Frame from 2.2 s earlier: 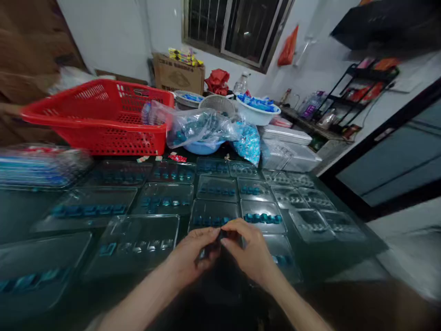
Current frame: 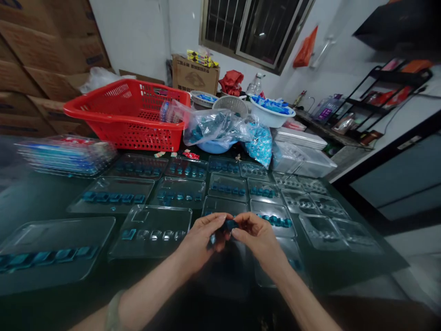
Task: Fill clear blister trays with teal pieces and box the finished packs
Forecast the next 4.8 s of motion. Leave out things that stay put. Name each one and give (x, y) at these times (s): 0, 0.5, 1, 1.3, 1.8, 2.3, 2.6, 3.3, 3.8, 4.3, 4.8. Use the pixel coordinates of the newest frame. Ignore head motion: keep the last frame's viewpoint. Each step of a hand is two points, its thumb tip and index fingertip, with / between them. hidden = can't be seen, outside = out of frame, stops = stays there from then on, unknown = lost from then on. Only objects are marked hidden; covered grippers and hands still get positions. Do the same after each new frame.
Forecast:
small teal piece: (230, 224) (241, 226) (235, 228) (246, 231) (286, 191) (284, 190) (281, 192) (277, 192) stops
left hand: (227, 216)/(234, 219) (235, 222)/(232, 228) (231, 222)/(231, 229) (235, 227)/(237, 235) (226, 215)/(230, 224) (226, 218)/(229, 224) (225, 217)/(229, 224) (227, 223)/(229, 221) (225, 216)/(226, 218) (234, 223)/(227, 224) (235, 221)/(230, 237)
right hand: (234, 231)/(234, 223) (237, 229)/(240, 224) (235, 235)/(232, 226) (242, 240)/(238, 234) (283, 189)/(283, 190) (280, 190)/(280, 190) (281, 194)/(277, 191) (275, 193)/(272, 191) (273, 191)/(271, 187) (232, 227)/(230, 233) (235, 229)/(235, 235)

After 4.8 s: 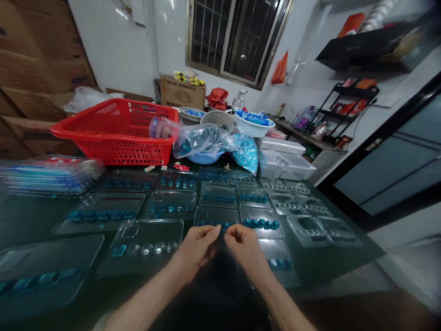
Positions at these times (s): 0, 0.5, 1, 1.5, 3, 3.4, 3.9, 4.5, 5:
small teal piece: (224, 228) (213, 240) (207, 230) (237, 175) hidden hidden hidden hidden hidden
small teal piece: hidden hidden hidden hidden (201, 224) (201, 224) (199, 225) (243, 175) (239, 179)
left hand: (224, 225)/(221, 242) (213, 235)/(211, 241) (205, 225)/(209, 231) (197, 220)/(202, 220) (203, 228)/(203, 221) (199, 223)/(201, 222) (198, 224)/(196, 222) (192, 228)/(197, 214) (192, 227)/(198, 214)
right hand: (225, 234)/(226, 239) (217, 241)/(220, 245) (211, 236)/(207, 231) (235, 173)/(237, 173) (203, 219)/(206, 228) (203, 221)/(206, 228) (198, 232)/(198, 228) (241, 172)/(243, 173) (236, 177)/(238, 175)

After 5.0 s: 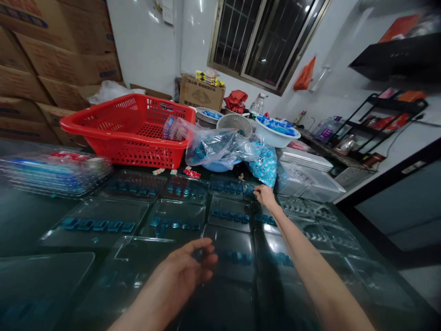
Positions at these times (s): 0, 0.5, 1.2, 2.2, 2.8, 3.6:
small teal piece: (198, 254) (198, 250) (208, 258) (266, 191) (259, 193) (245, 191)
left hand: (199, 261)/(208, 240) (198, 256)/(204, 234) (209, 251)/(216, 262) (209, 253)/(215, 255) (210, 253)/(215, 256) (204, 244)/(205, 245)
right hand: (252, 190)/(254, 187) (237, 212)/(235, 204) (211, 266)/(205, 260) (264, 188)/(266, 188) (258, 192)/(260, 193) (244, 189)/(246, 188)

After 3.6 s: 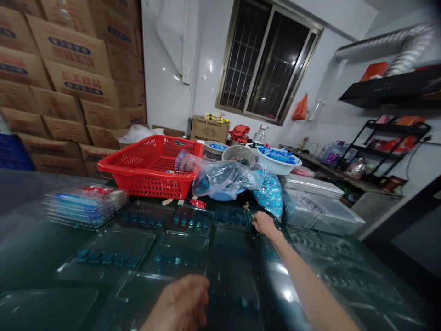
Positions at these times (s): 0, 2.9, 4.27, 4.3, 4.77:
handful of teal pieces: hidden (202, 188) outside outside outside
small teal piece: hidden hidden outside outside (230, 330)
left hand: (207, 282)/(209, 284) (209, 187)/(215, 191) outside outside outside
right hand: (251, 220)/(253, 218) outside outside outside (234, 329)/(231, 317)

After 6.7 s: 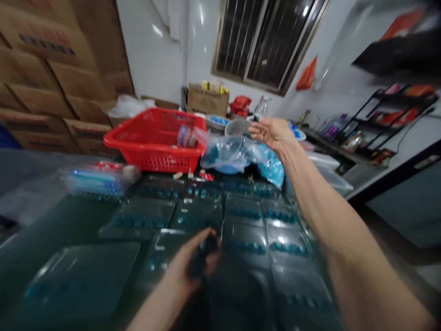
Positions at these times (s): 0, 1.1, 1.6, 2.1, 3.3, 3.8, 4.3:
handful of teal pieces: (202, 257) (203, 262) (209, 271) (212, 289) hidden hidden (211, 262)
small teal piece: hidden hidden hidden (239, 260) (261, 231) (276, 195) (273, 198)
left hand: (210, 234)/(213, 239) (212, 234)/(215, 240) (221, 247)/(224, 245) (231, 261)/(233, 263) unknown
right hand: (263, 121)/(256, 124) (236, 260)/(232, 252) (242, 260)/(238, 262) (244, 263)/(249, 261) (262, 230)/(263, 226) (275, 191)/(276, 192) (271, 198)/(273, 196)

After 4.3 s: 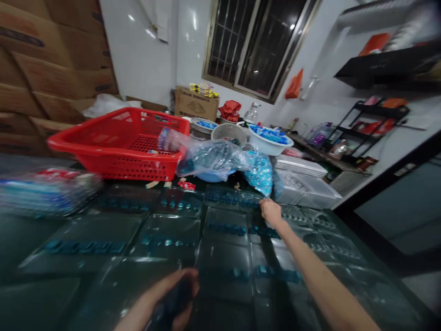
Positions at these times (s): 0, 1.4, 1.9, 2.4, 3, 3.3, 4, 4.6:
handful of teal pieces: (172, 302) hidden hidden outside outside outside (180, 312) (180, 313)
small teal piece: hidden hidden (191, 287) (198, 287) (198, 297) (203, 298) (271, 202) (269, 206)
right hand: (259, 206)/(262, 204) (188, 317)/(169, 306) (204, 292)/(198, 294) (198, 305)/(195, 281) (201, 312)/(201, 288) (204, 317)/(205, 290) (269, 198)/(270, 198) (269, 202)/(271, 204)

